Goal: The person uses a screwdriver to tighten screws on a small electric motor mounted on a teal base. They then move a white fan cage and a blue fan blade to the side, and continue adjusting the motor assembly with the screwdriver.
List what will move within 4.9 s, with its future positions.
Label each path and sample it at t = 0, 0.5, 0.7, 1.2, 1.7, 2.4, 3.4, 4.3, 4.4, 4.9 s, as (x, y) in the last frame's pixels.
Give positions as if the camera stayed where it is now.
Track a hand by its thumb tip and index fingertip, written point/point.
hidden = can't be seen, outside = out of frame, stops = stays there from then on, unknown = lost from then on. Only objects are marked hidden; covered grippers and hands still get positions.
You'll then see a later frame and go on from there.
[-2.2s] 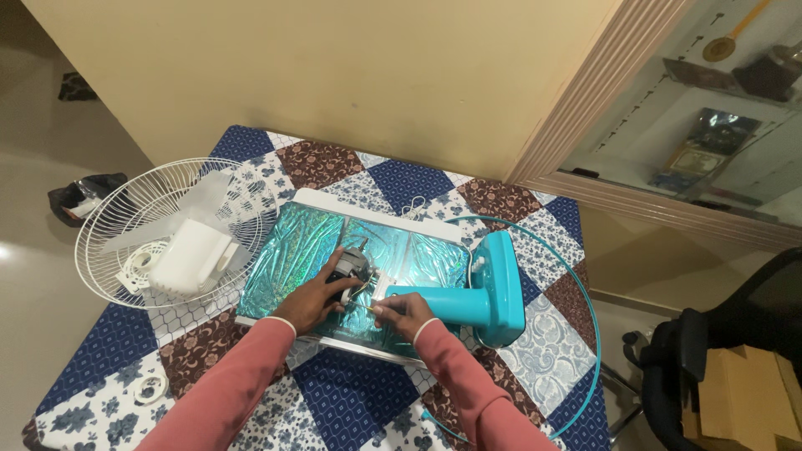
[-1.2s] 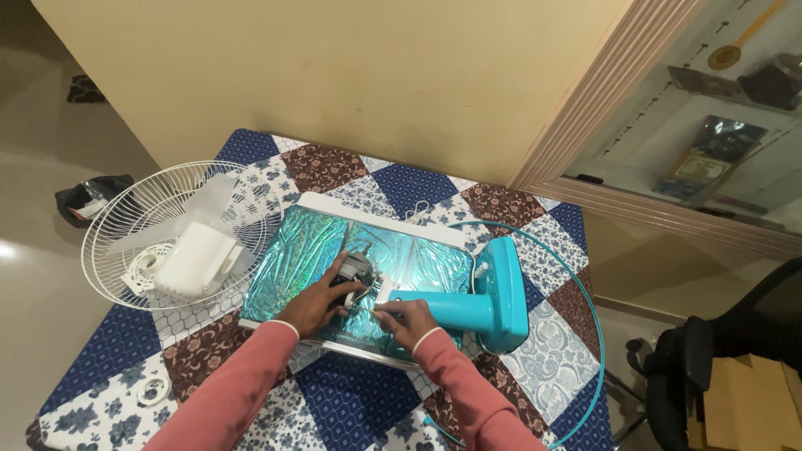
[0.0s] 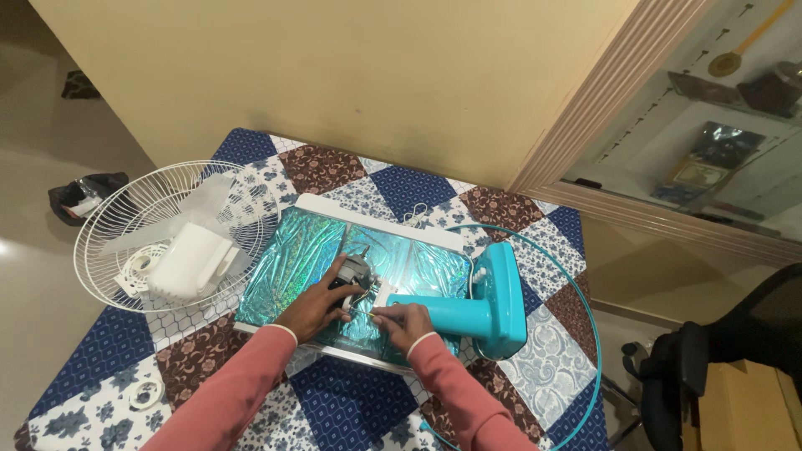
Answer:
right hand: (377, 321)/(375, 311) (373, 329)/(373, 313) (378, 321)/(379, 311) (378, 325)/(379, 315) (383, 324)/(379, 315) (374, 321)/(384, 322) (380, 314)/(385, 324) (382, 320)/(390, 310) (378, 316)/(387, 311) (372, 323)/(375, 314)

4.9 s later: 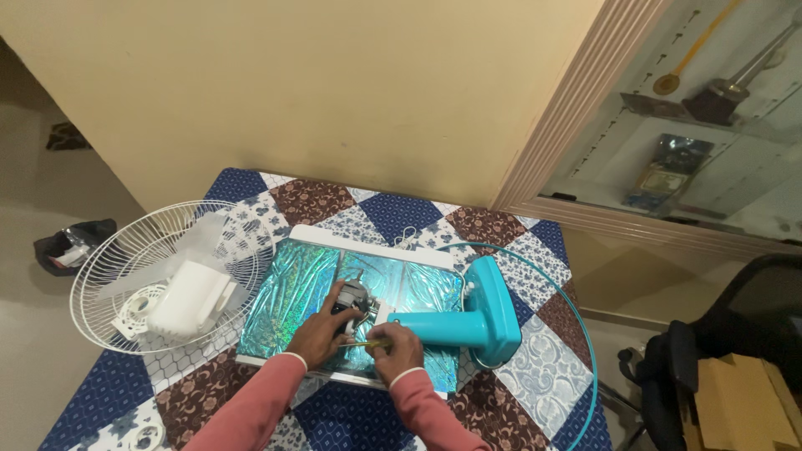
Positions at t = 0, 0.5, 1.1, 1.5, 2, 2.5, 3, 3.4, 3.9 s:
right hand: (370, 348)/(373, 339) (381, 335)/(385, 340) (378, 336)/(381, 336) (379, 338)/(381, 336) (379, 340)/(381, 339) (376, 342)/(380, 337) (380, 336)/(384, 332) (381, 341)/(380, 333) (382, 344)/(391, 323)

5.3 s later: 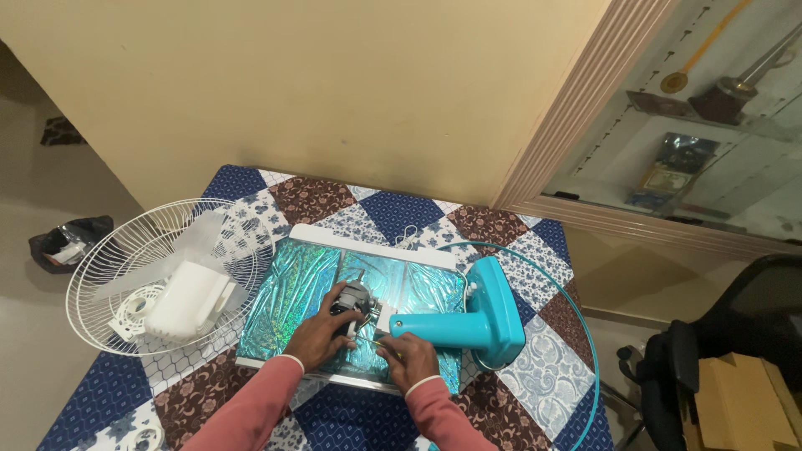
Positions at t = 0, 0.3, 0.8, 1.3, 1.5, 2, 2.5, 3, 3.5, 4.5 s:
small yellow-handled screwdriver: (382, 346) (382, 344) (380, 342) (384, 342) (380, 339) (386, 341) (389, 331) (388, 327) (387, 339) (383, 343)
left hand: (355, 348)/(363, 319) (355, 347)/(361, 322) (356, 347)/(362, 320) (354, 344)/(360, 319) (355, 345)/(360, 319) (359, 345)/(362, 319) (361, 341)/(375, 307) (361, 339)/(367, 316) stops
right hand: (379, 350)/(380, 342) (380, 352)/(381, 340) (386, 345)/(386, 344) (377, 348)/(383, 335) (385, 338)/(385, 335) (381, 348)/(382, 336) (372, 338)/(372, 332) (366, 332)/(367, 332) (381, 346)/(381, 328) (382, 349)/(383, 340)

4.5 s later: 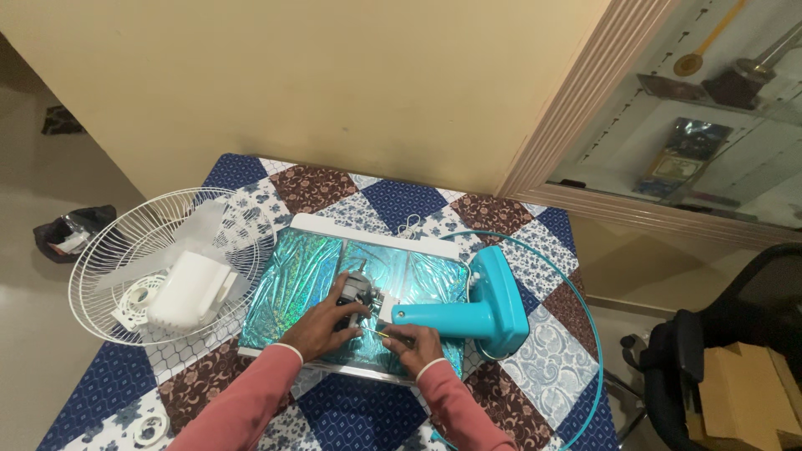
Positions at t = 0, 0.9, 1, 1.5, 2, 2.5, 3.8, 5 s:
small yellow-handled screwdriver: (385, 336) (381, 332) (382, 332) (382, 332) (384, 332) (390, 327) (401, 313) (402, 322)
right hand: (384, 341)/(385, 332) (386, 334)/(389, 329) (387, 336)/(389, 329) (388, 332)/(390, 327) (383, 341)/(383, 327) (366, 328)/(366, 325) (366, 323)/(371, 316) (372, 330)/(369, 327)

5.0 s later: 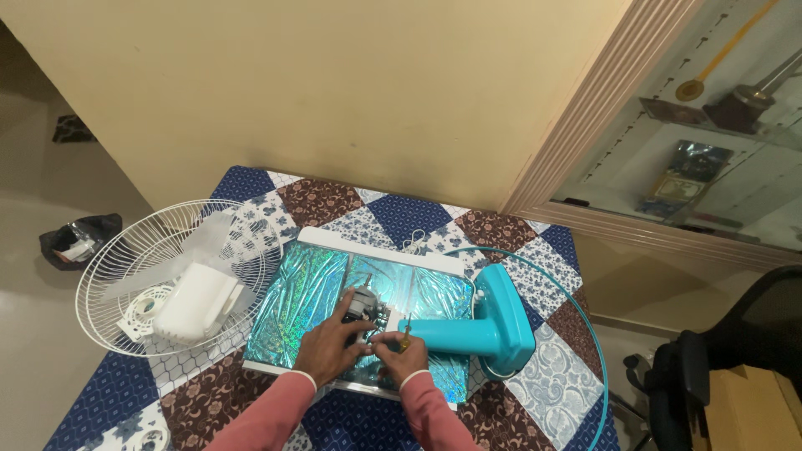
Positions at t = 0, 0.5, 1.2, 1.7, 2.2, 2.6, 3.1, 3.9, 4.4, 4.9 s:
small yellow-handled screwdriver: (406, 337) (411, 342) (375, 343) (345, 362) (341, 381) (373, 369) (393, 340) (420, 321) (422, 341) (391, 348)
left hand: (370, 353)/(373, 326) (374, 360)/(372, 324) (327, 347)/(329, 341) (289, 364)/(285, 364) (306, 377)/(296, 378) (305, 365)/(300, 371) (308, 344)/(302, 348) (312, 332)/(308, 340) (308, 331)/(307, 341) (277, 338)/(274, 339)
right hand: (376, 344)/(373, 341) (379, 348)/(380, 345) (342, 347)/(343, 341) (310, 370)/(315, 361) (310, 385)/(313, 375) (355, 363)/(360, 356) (372, 357)/(378, 333) (398, 330)/(407, 313) (398, 344)/(405, 333) (376, 356)/(375, 347)

